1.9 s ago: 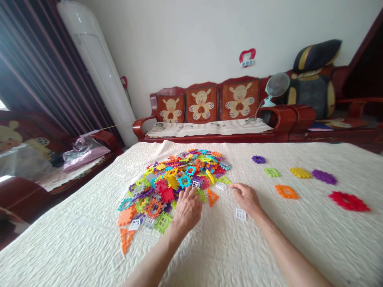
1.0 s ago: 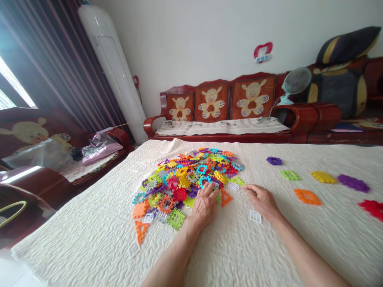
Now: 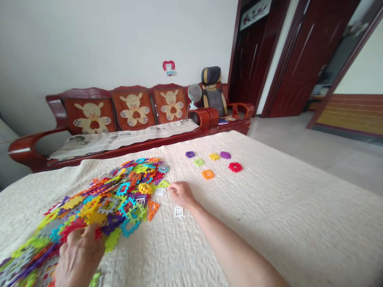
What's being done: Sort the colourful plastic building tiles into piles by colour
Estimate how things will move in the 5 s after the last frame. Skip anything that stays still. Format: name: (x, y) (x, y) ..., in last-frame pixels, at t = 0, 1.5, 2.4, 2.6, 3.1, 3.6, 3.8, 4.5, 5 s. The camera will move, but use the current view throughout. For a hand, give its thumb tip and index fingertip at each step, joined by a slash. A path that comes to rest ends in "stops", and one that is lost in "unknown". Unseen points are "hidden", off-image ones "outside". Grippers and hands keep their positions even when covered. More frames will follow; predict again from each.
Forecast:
red gear-edged tile: (74, 230) (141, 242) (236, 167) stops
left hand: (97, 235)/(97, 226) (131, 211)/(140, 212) (164, 211)/(166, 208) (165, 211)/(166, 208) (164, 211)/(166, 208) (165, 211)/(167, 208) (164, 211)/(166, 208) (155, 209)/(159, 205) (129, 215)/(128, 202)
right hand: (172, 191)/(167, 191) (150, 248)/(146, 224) (235, 171)/(235, 164) (239, 168)/(237, 160) (236, 169)/(234, 161) (230, 169)/(238, 158) (232, 169)/(237, 159) (192, 190)/(185, 185) (151, 209)/(153, 203)

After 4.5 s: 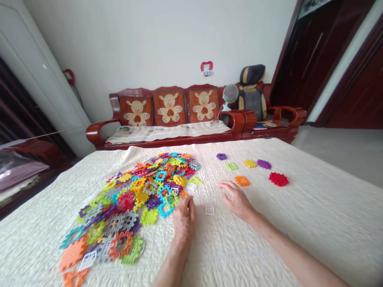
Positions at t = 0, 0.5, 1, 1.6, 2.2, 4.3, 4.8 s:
light blue frame tile: (165, 194) (165, 194) (165, 194) (184, 187) (201, 188) (236, 153) (236, 154)
left hand: (189, 200)/(192, 198) (166, 199)/(165, 188) (172, 199)/(171, 188) (174, 196)/(177, 186) (171, 199)/(175, 187) (178, 199)/(184, 194) (188, 201)/(194, 197)
right hand: (225, 192)/(218, 186) (184, 200)/(185, 195) (189, 194)/(186, 189) (188, 189)/(189, 185) (205, 187)/(205, 188) (235, 154)/(236, 153) (203, 173)/(200, 173)

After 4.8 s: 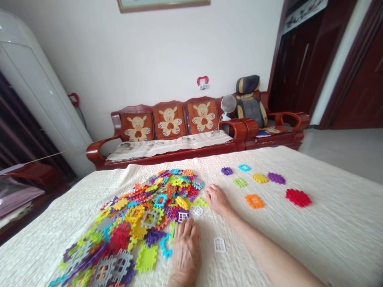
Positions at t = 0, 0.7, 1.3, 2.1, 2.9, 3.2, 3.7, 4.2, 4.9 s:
light blue frame tile: (160, 201) (160, 201) (159, 201) (162, 197) (246, 168) stops
left hand: (193, 233)/(200, 227) (202, 214)/(200, 202) (203, 217)/(199, 203) (197, 218)/(201, 204) stops
right hand: (208, 194)/(205, 194) (189, 192)/(184, 189) (158, 206)/(160, 194) (168, 202)/(163, 191) (256, 173)/(249, 165) (252, 169)/(246, 162) (242, 169)/(249, 166) (249, 171)/(248, 165) (221, 201)/(213, 195)

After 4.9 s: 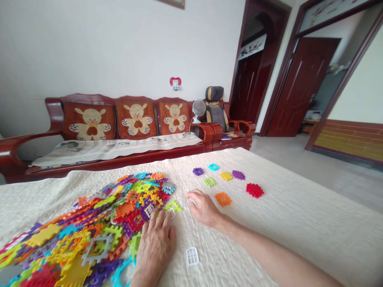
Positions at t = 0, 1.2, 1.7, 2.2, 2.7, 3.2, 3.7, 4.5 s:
dark purple window tile: (149, 210) (164, 220) (172, 213) (194, 200) (192, 203) (199, 169) stops
left hand: (170, 226)/(172, 212) (158, 231)/(166, 219) (164, 213)/(169, 216) (174, 227)/(180, 222) (182, 239)/(189, 238) (181, 237)/(190, 237) (181, 237)/(189, 235) (176, 232)/(181, 230)
right hand: (194, 203)/(186, 199) (187, 210)/(179, 212) (179, 214)/(174, 207) (201, 201)/(195, 198) (191, 206)/(194, 199) (200, 171)/(202, 165) (197, 170)/(201, 164) (183, 206)/(174, 207)

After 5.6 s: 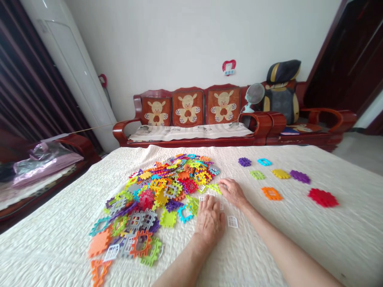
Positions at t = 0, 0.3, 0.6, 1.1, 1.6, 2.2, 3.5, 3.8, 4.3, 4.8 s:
red window tile: (190, 186) (190, 186) (190, 186) (190, 186) (190, 186) (190, 186) (202, 194) (204, 194) (205, 190) (219, 189)
left hand: (221, 214)/(221, 204) (221, 213)/(215, 198) (222, 213)/(216, 198) (191, 187)/(190, 180) (168, 189)/(169, 179) (180, 189)/(184, 181) (185, 191)/(188, 187) (185, 191)/(188, 190) (183, 184)/(186, 183) (199, 192)/(202, 189)
right hand: (221, 185)/(217, 183) (220, 185)/(215, 184) (219, 188)/(215, 185) (219, 188)/(216, 185) (220, 188)/(216, 185) (218, 187)/(216, 187) (203, 201)/(201, 197) (204, 196)/(201, 195) (208, 186)/(204, 184) (222, 181)/(216, 182)

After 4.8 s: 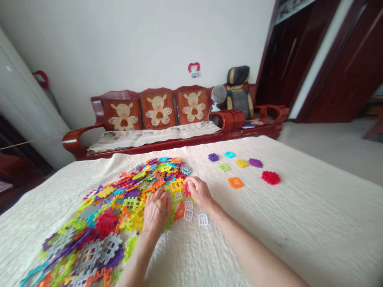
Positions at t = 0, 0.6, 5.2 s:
red window tile: (187, 189) (227, 204) (272, 175)
left hand: (167, 197)/(170, 193) (186, 215)/(190, 212) (187, 220)/(189, 213)
right hand: (189, 181)/(184, 182) (225, 209)/(224, 197) (270, 178)/(276, 176)

